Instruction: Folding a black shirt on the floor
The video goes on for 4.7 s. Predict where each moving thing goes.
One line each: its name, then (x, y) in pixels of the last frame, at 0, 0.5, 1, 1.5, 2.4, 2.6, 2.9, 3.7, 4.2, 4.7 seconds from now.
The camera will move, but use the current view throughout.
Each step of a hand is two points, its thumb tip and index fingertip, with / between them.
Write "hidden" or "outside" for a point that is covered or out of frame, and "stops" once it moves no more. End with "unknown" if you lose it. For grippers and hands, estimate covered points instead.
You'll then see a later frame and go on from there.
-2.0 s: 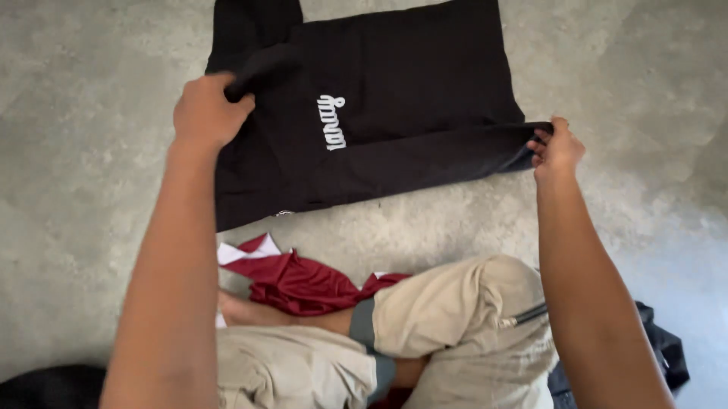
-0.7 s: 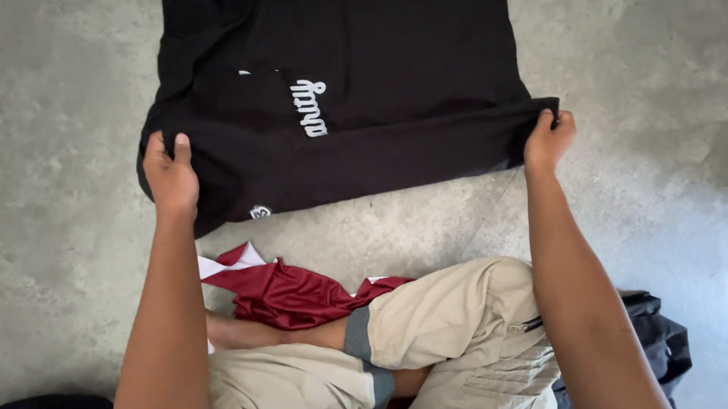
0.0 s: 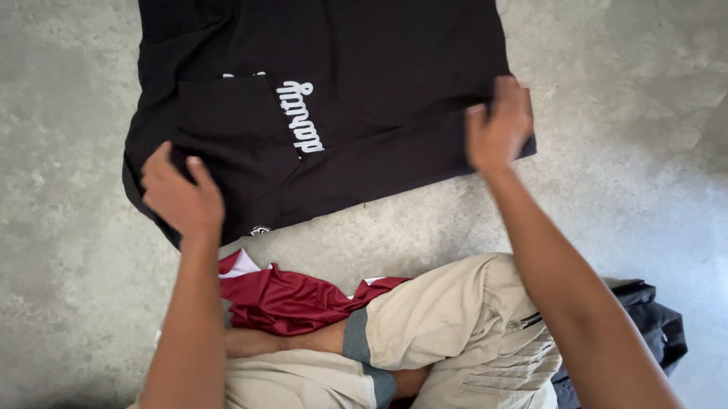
black shirt with white lettering: (325, 102) (326, 107) (323, 100) (323, 120) (306, 123) (287, 128) (316, 123) (316, 135) stops
left hand: (192, 159)/(166, 142) (257, 177)/(238, 151) (191, 191)/(166, 195) (223, 213)/(215, 212) (186, 213)/(182, 215) (217, 201)/(196, 176) (237, 210)/(209, 185) (229, 222)/(201, 202) (231, 221)/(204, 201) (239, 219)/(199, 197)
right hand: (476, 106)/(498, 79) (467, 130)/(485, 98) (359, 207)/(351, 167) (341, 203)/(345, 182) (270, 96)/(275, 69) (208, 171)/(189, 142) (349, 154)/(349, 116) (507, 144)/(514, 147) (498, 134)/(511, 117) (342, 245)/(331, 204)

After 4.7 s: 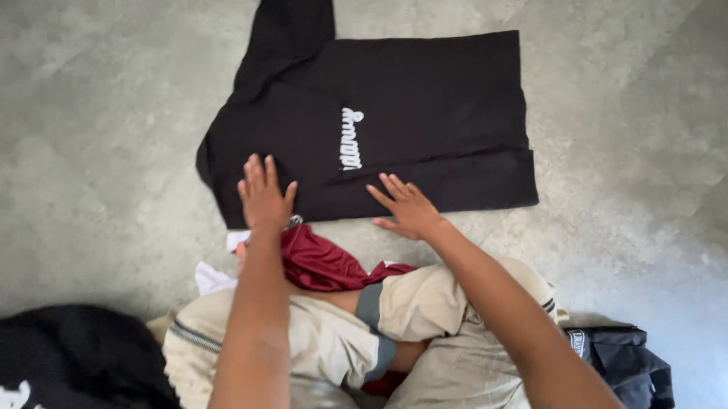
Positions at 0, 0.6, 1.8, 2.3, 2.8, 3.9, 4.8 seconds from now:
black shirt with white lettering: (370, 127) (362, 133) (352, 129) (362, 128) (371, 142) stops
left hand: (293, 183)/(267, 159) (317, 196)/(295, 173) (315, 195)/(300, 182) (318, 190)/(306, 200) (317, 201)/(293, 207) (274, 168)/(264, 169) (268, 155)/(259, 156)
right hand: (373, 221)/(370, 188) (350, 203)/(343, 170) (300, 192)/(304, 177) (327, 184)/(324, 154) (476, 209)/(484, 188) (524, 178)/(531, 181) (527, 170)/(533, 172)

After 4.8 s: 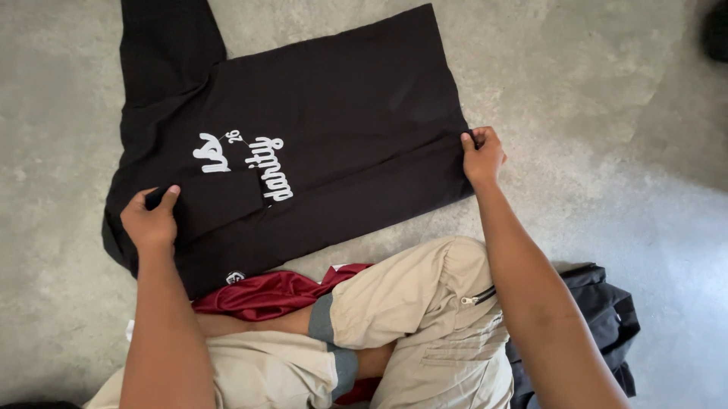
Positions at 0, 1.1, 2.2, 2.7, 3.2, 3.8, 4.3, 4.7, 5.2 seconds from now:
black shirt with white lettering: (289, 152) (291, 155) (295, 173) (292, 168) (290, 160) (294, 168) (296, 169) (297, 175) (315, 180)
left hand: (174, 188)/(166, 191) (255, 199)/(231, 172) (266, 231)/(264, 221) (251, 208)/(225, 189) (259, 205)/(228, 184) (254, 206)/(224, 184) (255, 206)/(227, 184) (269, 209)/(252, 196) (253, 209)/(238, 210)
right hand: (465, 136)/(471, 137) (399, 184)/(394, 145) (366, 238)/(351, 221) (250, 199)/(237, 168) (170, 96)/(163, 67) (197, 70)/(204, 73) (211, 54)/(237, 12) (237, 154)/(236, 145) (364, 81)/(362, 70)

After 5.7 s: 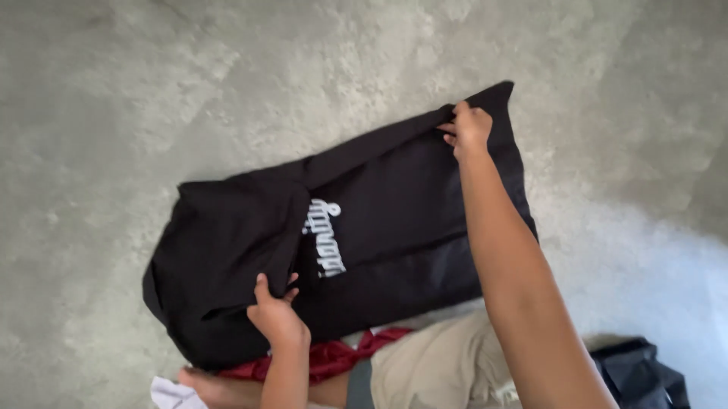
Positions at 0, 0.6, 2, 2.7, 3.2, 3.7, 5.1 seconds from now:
black shirt with white lettering: (347, 233) (351, 243) (349, 247) (360, 249) (358, 252) (354, 271) (342, 250)
left hand: (261, 276)/(269, 271) (338, 352)/(366, 354) (223, 254)/(211, 269) (266, 294)/(246, 286) (262, 289)/(243, 277) (236, 331)/(250, 273) (193, 219)/(193, 218)
right hand: (458, 109)/(455, 112) (507, 168)/(504, 174) (535, 202)/(547, 202) (301, 305)/(304, 282) (307, 305)/(319, 260) (334, 290)/(334, 254) (276, 275)/(281, 243)

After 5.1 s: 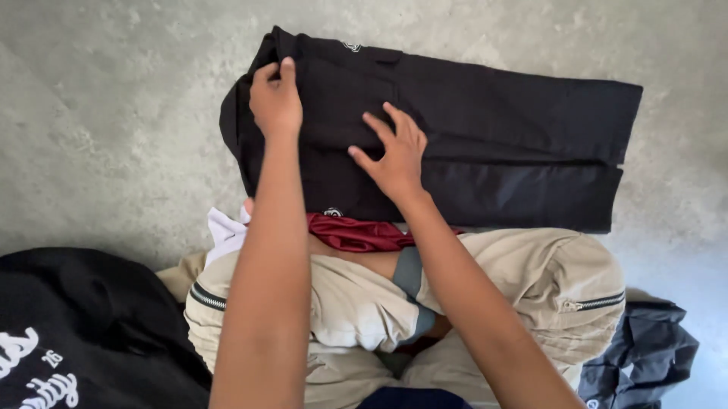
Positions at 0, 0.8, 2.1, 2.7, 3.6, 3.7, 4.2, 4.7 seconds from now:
black shirt with white lettering: (427, 141) (426, 139) (427, 139) (424, 140) (434, 142) (433, 141) (366, 127) (365, 128)
left hand: (286, 61)/(279, 66) (279, 37)/(285, 52) (311, 91)/(274, 72) (444, 155)/(438, 119) (443, 160)/(437, 127) (442, 160)/(437, 127) (373, 146)/(371, 110) (522, 178)/(521, 139)
right hand: (353, 149)/(366, 117) (363, 158)/(365, 137) (633, 140)/(642, 142) (609, 166)/(615, 168) (563, 165)/(589, 135) (572, 163)/(600, 134) (543, 150)/(553, 151) (522, 165)/(534, 164)

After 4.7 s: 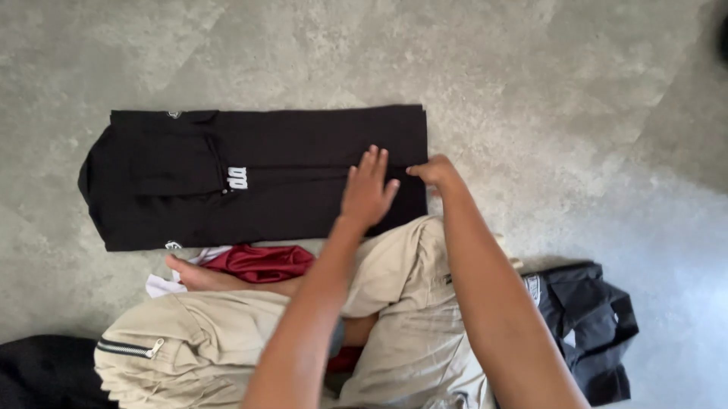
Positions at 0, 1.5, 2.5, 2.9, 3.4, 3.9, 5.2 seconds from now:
black shirt with white lettering: (257, 176) (252, 175) (208, 177) (221, 177) (219, 174) (297, 163) (275, 167)
left hand: (395, 183)/(385, 152) (391, 151)/(384, 143) (283, 162)/(289, 163) (330, 192)/(316, 168) (319, 155)/(316, 137) (385, 116)/(377, 111) (219, 170)/(254, 153)
right hand: (404, 174)/(423, 170) (394, 147)/(407, 139) (289, 200)/(285, 187) (357, 178)/(368, 166) (337, 164)/(333, 153) (354, 142)/(359, 129) (319, 165)/(327, 167)

